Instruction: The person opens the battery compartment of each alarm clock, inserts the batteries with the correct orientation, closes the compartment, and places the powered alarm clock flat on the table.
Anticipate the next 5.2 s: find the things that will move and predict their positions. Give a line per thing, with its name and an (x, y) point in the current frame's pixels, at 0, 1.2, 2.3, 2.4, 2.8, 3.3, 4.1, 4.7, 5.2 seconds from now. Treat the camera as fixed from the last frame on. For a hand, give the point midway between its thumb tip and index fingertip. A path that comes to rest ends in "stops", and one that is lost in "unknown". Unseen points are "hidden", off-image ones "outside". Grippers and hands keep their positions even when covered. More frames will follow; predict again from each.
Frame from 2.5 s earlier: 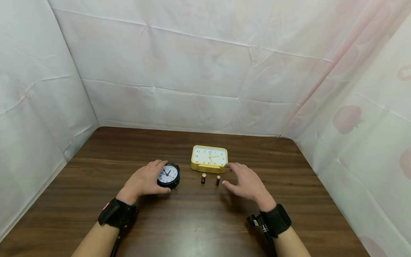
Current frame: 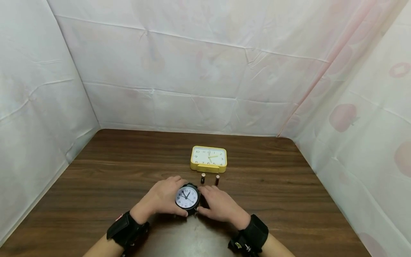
round black twin-bell alarm clock: (187, 198) (189, 200) (191, 202) (191, 202) (188, 201) (190, 202) (190, 203) (192, 205) (192, 206)
right hand: (196, 200) (196, 201) (192, 200) (193, 198) (190, 199) (188, 206) (191, 208) stops

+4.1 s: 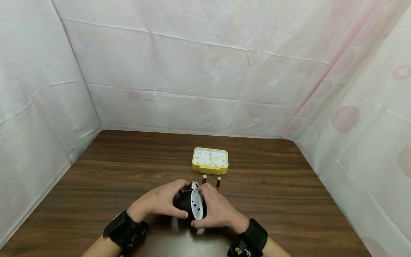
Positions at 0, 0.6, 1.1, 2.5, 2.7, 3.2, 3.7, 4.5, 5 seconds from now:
left hand: (188, 202) (189, 203) (190, 207) (190, 208) (190, 209) (190, 208) (190, 208) (190, 212) (191, 212)

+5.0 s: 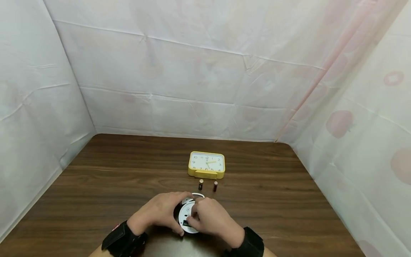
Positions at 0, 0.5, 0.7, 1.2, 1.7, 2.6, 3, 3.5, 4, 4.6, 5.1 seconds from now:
white battery compartment cover: hidden hidden hidden (225, 195) (241, 196) (247, 199) (247, 199) hidden hidden hidden hidden
right hand: (191, 222) (194, 216) (203, 211) (222, 197) (236, 194) (243, 197) (244, 197) (222, 183) (213, 184) stops

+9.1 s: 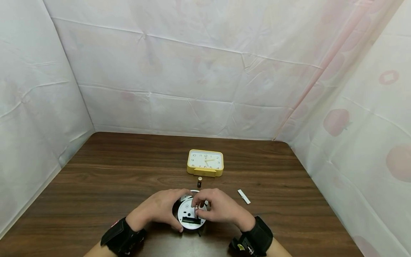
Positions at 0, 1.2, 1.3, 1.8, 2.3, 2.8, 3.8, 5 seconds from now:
right hand: (193, 212) (188, 217) (188, 217) (187, 220) (188, 220) (188, 220) (186, 223) (186, 223)

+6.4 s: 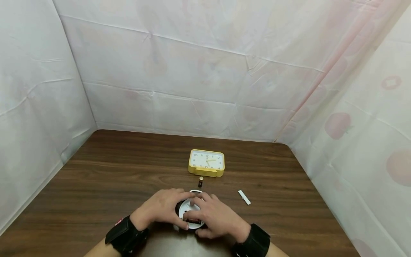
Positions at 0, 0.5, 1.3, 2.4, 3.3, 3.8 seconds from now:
right hand: (188, 228) (188, 229) (188, 230) (190, 226) (205, 201) (217, 191)

